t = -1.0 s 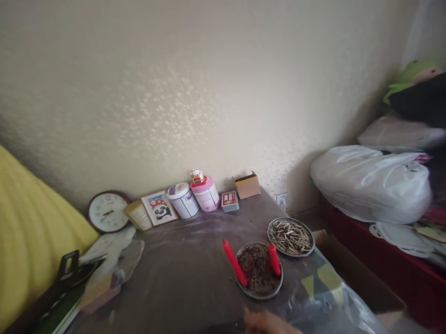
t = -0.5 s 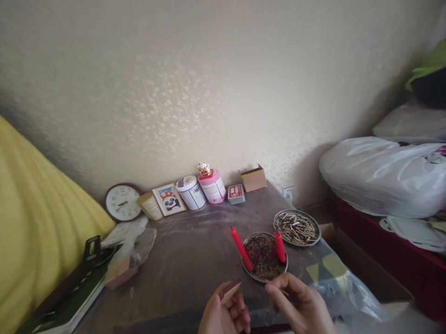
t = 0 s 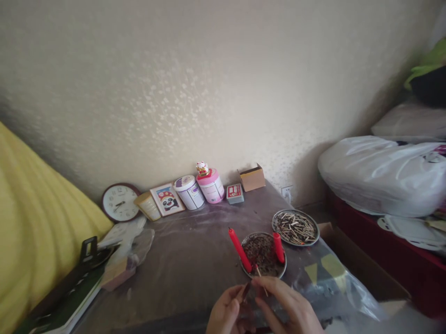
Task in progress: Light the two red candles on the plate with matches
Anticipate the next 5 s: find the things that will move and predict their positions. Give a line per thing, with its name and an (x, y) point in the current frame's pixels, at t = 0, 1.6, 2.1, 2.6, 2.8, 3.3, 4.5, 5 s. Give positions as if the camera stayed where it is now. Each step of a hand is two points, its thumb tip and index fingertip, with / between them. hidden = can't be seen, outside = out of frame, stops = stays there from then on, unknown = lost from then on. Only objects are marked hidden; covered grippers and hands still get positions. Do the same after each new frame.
small brown cardboard matchbox: (245, 292) hidden hidden (247, 302) (247, 302) (238, 284) hidden hidden
wooden matchstick: (261, 278) (253, 282) (254, 281) (253, 281) (254, 282) (261, 271) (257, 290) (259, 274)
right hand: (261, 299)/(254, 283) (258, 306)/(249, 302) (258, 306)/(249, 300) (257, 308)/(249, 301) (257, 308)/(248, 301) (269, 280)/(262, 273) (266, 293)/(263, 291) (264, 273)/(262, 274)

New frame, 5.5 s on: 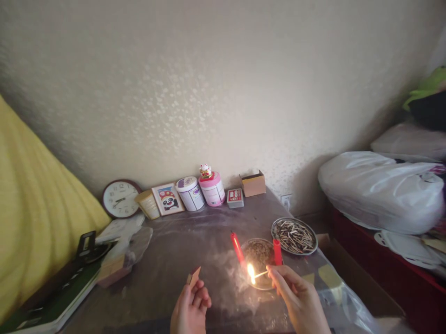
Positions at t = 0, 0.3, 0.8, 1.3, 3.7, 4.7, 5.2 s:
wooden matchstick: (261, 274) (262, 277) (261, 277) (258, 278) (247, 239) (246, 235) (246, 229)
right hand: (271, 272)/(273, 288) (269, 272)/(275, 292) (268, 271)/(271, 290) (267, 272)/(266, 282) (251, 232)/(258, 244) (251, 230)/(253, 235) (252, 227)/(253, 228)

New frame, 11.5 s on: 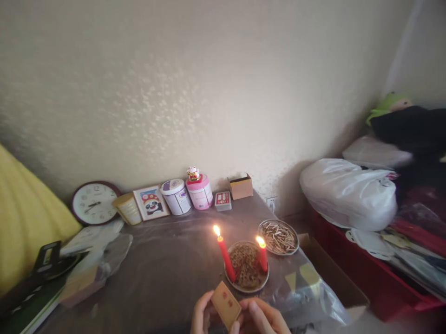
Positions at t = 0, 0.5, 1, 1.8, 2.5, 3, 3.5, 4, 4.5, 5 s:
small brown cardboard matchbox: hidden (242, 305) (233, 309) (234, 312) (231, 314) (226, 309) (218, 307) (213, 307) (221, 310) (219, 309)

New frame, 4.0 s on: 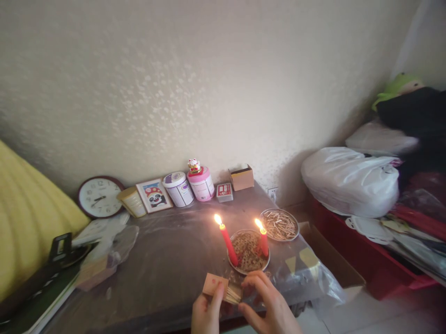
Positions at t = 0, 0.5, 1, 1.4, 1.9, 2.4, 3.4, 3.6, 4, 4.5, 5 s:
wooden matchstick: hidden hidden (240, 291) (243, 282) (242, 284) (239, 294) (240, 291) (239, 294) (240, 291) (240, 291) (246, 277)
left hand: (226, 283)/(230, 290) (233, 285)/(237, 302) (231, 285)/(236, 298) (221, 282)/(225, 288) (223, 281)/(228, 287) (228, 282)/(233, 293) (229, 284)/(236, 295) (230, 285)/(237, 298) (229, 284)/(235, 293) (229, 283)/(236, 293) (224, 281)/(230, 290)
right hand: (248, 308)/(242, 295) (249, 297)/(244, 303) (249, 292)/(245, 299) (251, 282)/(251, 296) (251, 283)/(248, 299) (247, 294)/(245, 305) (247, 290)/(248, 306) (248, 292)/(248, 307) (248, 289)/(250, 306) (247, 288)/(250, 306) (252, 275)/(249, 292)

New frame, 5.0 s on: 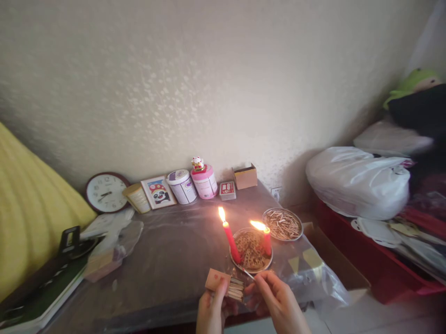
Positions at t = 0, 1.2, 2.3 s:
small brown cardboard matchbox: (220, 283) (225, 282) (232, 285)
left hand: (227, 278)/(232, 287) (223, 277)/(215, 266) (242, 290)/(223, 270)

